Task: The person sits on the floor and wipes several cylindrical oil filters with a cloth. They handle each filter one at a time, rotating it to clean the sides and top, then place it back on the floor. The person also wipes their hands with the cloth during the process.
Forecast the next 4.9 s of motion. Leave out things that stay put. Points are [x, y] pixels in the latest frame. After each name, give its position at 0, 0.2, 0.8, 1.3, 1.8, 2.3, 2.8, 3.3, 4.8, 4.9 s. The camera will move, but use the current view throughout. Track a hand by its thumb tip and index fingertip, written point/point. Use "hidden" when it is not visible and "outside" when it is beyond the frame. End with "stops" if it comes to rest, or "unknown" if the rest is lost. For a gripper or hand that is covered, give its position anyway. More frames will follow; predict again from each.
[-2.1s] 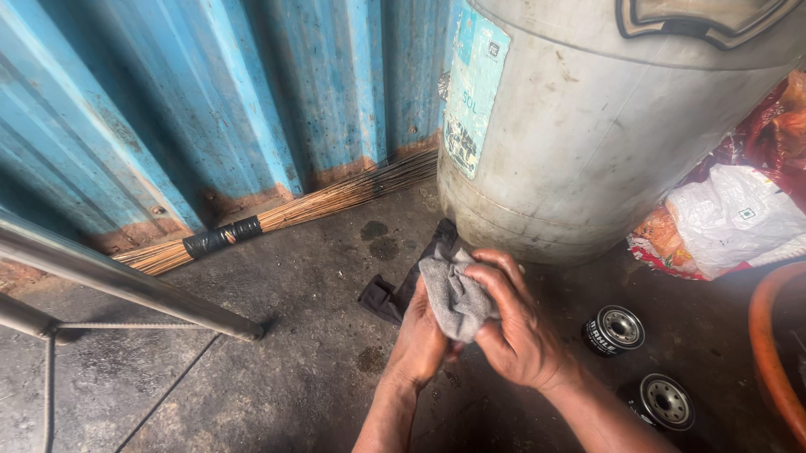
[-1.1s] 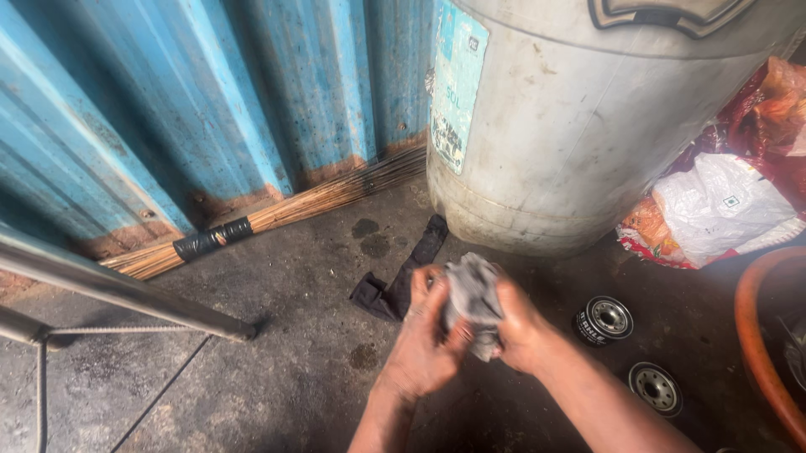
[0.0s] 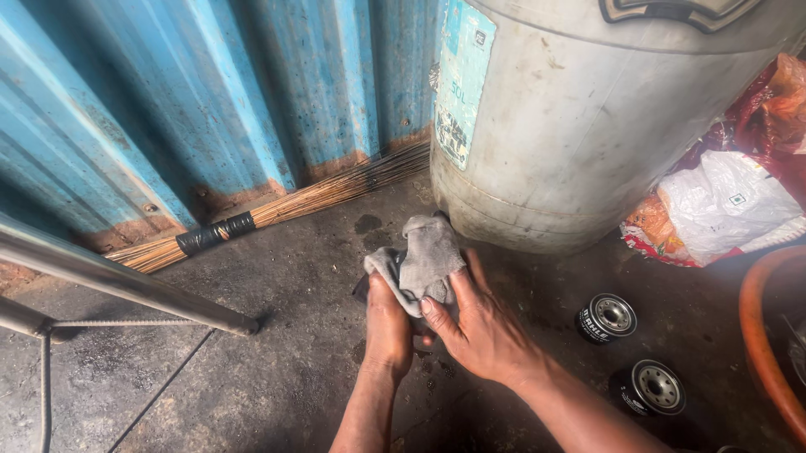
gray cloth: [423, 262] [460, 284] [443, 272] [452, 278] [472, 303] [458, 273] [464, 303] [458, 283] [468, 310] [465, 305]
black oil filter: hidden [453, 260] hidden hidden [480, 278] [438, 261] [433, 261] [429, 260] [467, 251] [476, 240]
left hand: [367, 263]/[418, 275] [459, 286]/[450, 256] [421, 267]/[434, 259] [408, 270]/[446, 270] [489, 306]/[466, 270] [408, 267]/[437, 288] [477, 294]/[456, 272] [402, 274]/[418, 269] [448, 306]/[439, 289] [416, 320]/[408, 275]
right hand: [425, 300]/[443, 245] [483, 256]/[471, 263] [465, 277]/[455, 265] [450, 278]/[444, 256] [474, 274]/[453, 303] [442, 298]/[458, 248] [478, 260]/[448, 290] [441, 310]/[462, 263] [510, 249]/[470, 240] [518, 247]/[482, 226]

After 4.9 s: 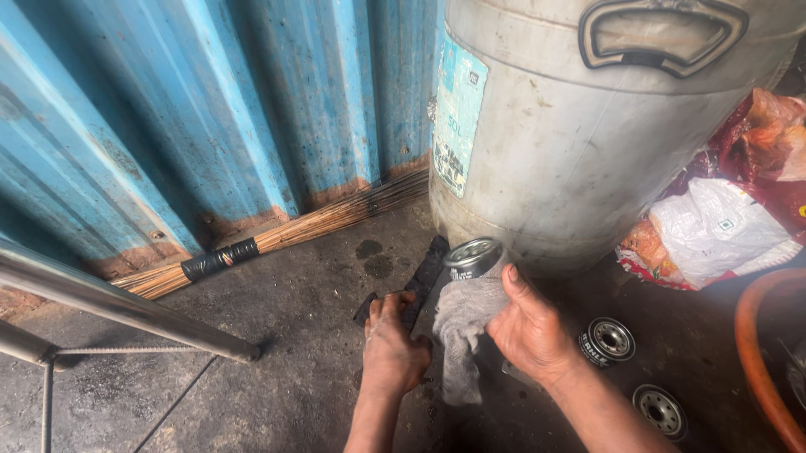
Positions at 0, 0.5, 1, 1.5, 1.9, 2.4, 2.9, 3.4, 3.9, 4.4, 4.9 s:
gray cloth: [463, 325] [482, 289] [482, 294] [431, 297] [413, 304] [434, 359] [432, 325] [438, 324] [502, 314] [435, 309] [449, 338]
black oil filter: [474, 262] [439, 291] [424, 290] [400, 309] [385, 291] [395, 299] [397, 301] [407, 298] [407, 292] [399, 295] [410, 295]
left hand: [417, 340]/[409, 295] [459, 311]/[439, 274] [412, 292]/[403, 261] [405, 293]/[406, 288] [371, 281]/[386, 293] [389, 278]/[381, 278] [400, 282]/[384, 284] [400, 282]/[393, 288] [385, 282]/[391, 286] [396, 285]/[386, 298] [402, 290]/[391, 293]
right hand: [513, 268]/[479, 248] [483, 281]/[471, 279] [514, 287]/[489, 248] [439, 322]/[430, 293] [424, 341]/[408, 308] [456, 347]/[452, 342] [430, 331]/[431, 310] [441, 322]/[437, 309] [495, 280]/[506, 274] [433, 334]/[438, 312] [453, 314]/[451, 326]

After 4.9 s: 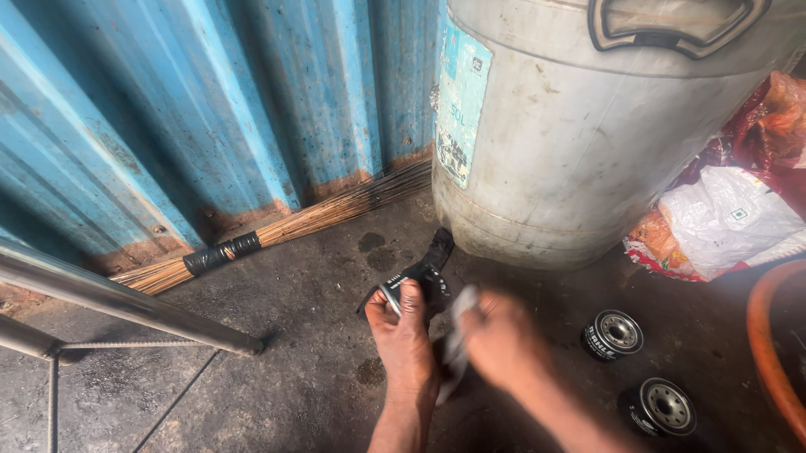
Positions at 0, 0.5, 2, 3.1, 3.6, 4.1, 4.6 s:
gray cloth: [456, 333] [487, 359] [461, 319] [442, 297] [467, 332] [465, 300] [463, 290]
black oil filter: [416, 289] [464, 327] [474, 300] [480, 281] [486, 297] [486, 294] [487, 290]
left hand: [408, 285]/[396, 288] [451, 300]/[441, 299] [453, 315]/[453, 291] [448, 305]/[455, 286] [459, 303]/[472, 309] [469, 305]/[462, 283] [474, 315]/[457, 273]
right hand: [460, 309]/[458, 321] [477, 284]/[451, 295] [475, 320]/[469, 267] [461, 289]/[493, 260] [472, 301]/[492, 269] [491, 268]/[489, 287] [495, 270]/[485, 290]

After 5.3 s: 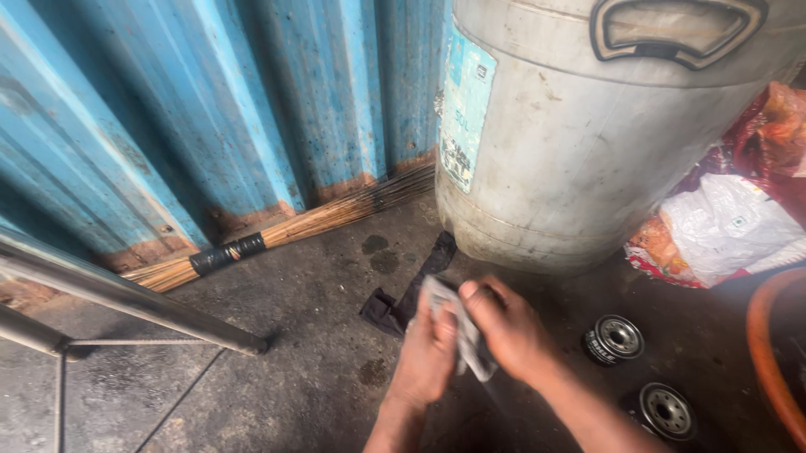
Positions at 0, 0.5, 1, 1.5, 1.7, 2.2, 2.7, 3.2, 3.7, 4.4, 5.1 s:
gray cloth: [458, 325] [437, 352] [400, 329] [402, 343] [410, 343] [396, 343] [409, 346] [389, 344] [388, 340] [407, 339] [410, 338]
black oil filter: [469, 301] [459, 308] [451, 296] [427, 302] [425, 298] [406, 295] [406, 296] [403, 297] [398, 292] [420, 290] [431, 286]
flat metal scraper blade: [516, 369] [516, 369] [516, 369] [516, 369] [516, 369] hidden hidden hidden [472, 300] hidden hidden
left hand: [449, 307]/[445, 288] [407, 294]/[449, 304] [382, 284]/[417, 278] [384, 297]/[413, 292] [392, 311]/[425, 304] [362, 299]/[408, 285] [371, 299]/[404, 289] [381, 301]/[408, 295] [347, 304]/[397, 291] [416, 295]/[411, 283] [401, 300]/[425, 289]
right hand: [466, 289]/[468, 306] [448, 316]/[460, 291] [459, 305]/[449, 285] [498, 317]/[513, 319] [520, 374]/[534, 364] [455, 318]/[455, 287] [454, 316]/[454, 330] [432, 327]/[427, 307] [454, 309]/[446, 304] [428, 331]/[432, 318] [426, 312]/[428, 306]

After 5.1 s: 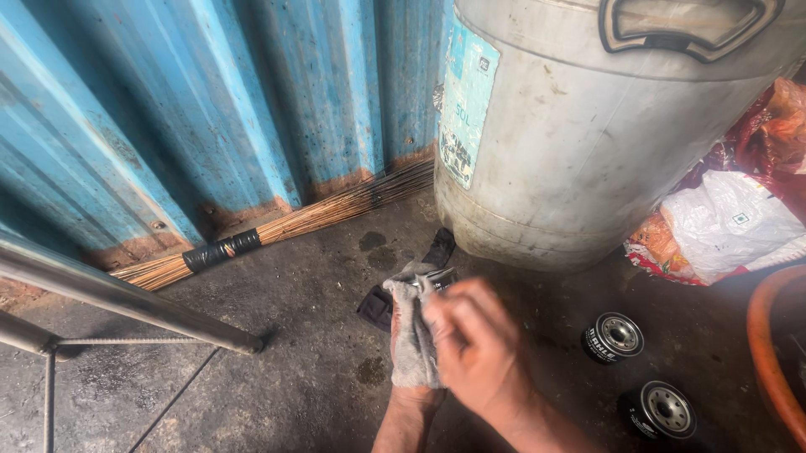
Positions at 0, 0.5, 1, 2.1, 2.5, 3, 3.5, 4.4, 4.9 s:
gray cloth: [413, 337] [410, 343] [461, 315] [410, 352] stops
black oil filter: [435, 284] [435, 306] [473, 275] [426, 316] stops
flat metal scraper blade: hidden hidden hidden [469, 276] [463, 279] [450, 294] [463, 282] [493, 272] [454, 287]
left hand: [404, 298]/[428, 287] [387, 292]/[427, 290] [471, 306]/[434, 271] [386, 286]/[437, 294] [397, 285]/[437, 299] [393, 286]/[434, 298] [394, 284]/[437, 298] [392, 287]/[428, 295] [388, 284]/[437, 293]
right hand: [432, 312]/[433, 306] [497, 283]/[492, 260] [487, 286]/[468, 280] [465, 278]/[476, 244] [455, 293]/[466, 241] [445, 310]/[449, 265] [455, 296]/[468, 249] [485, 283]/[493, 236] [469, 295]/[459, 282]

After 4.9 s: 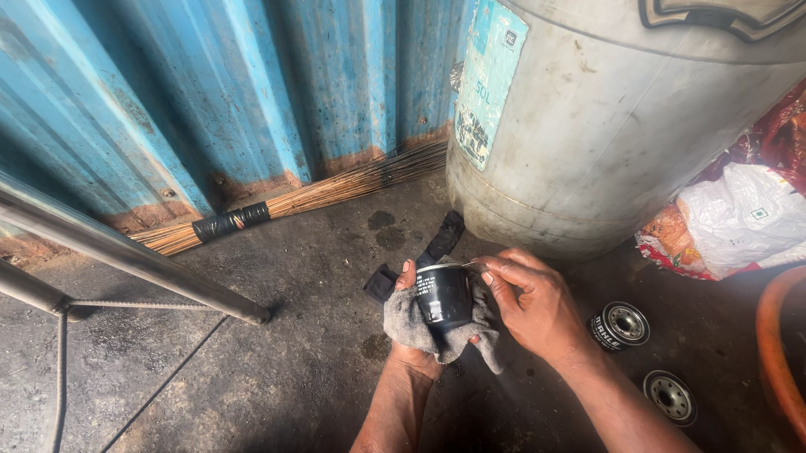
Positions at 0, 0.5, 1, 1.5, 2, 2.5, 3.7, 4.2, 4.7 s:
gray cloth: [422, 330] [423, 316] [425, 333] [424, 319] [442, 334] [443, 332] [461, 329] [477, 335] [445, 283]
black oil filter: [443, 294] [450, 293] [441, 292] [448, 292] [467, 289] [455, 280] [454, 281] [468, 284] [468, 280]
flat metal scraper blade: [474, 266] [450, 272] [472, 263] [451, 268] [483, 250] [459, 264] [457, 270] [478, 251] [463, 261]
left hand: [405, 260]/[455, 271] [414, 260]/[446, 266] [396, 261]/[439, 270] [421, 255]/[442, 271] [436, 275]/[467, 278] [478, 295]/[450, 251] [480, 297]/[448, 259] [460, 285]/[475, 273] [485, 306]/[447, 243]
right hand: [487, 275]/[477, 261] [485, 292]/[464, 268] [482, 275]/[472, 263] [486, 283]/[467, 264] [491, 266]/[486, 254] [493, 278]/[475, 259] [481, 277]/[470, 262] [491, 263]/[489, 249] [496, 282]/[477, 253]

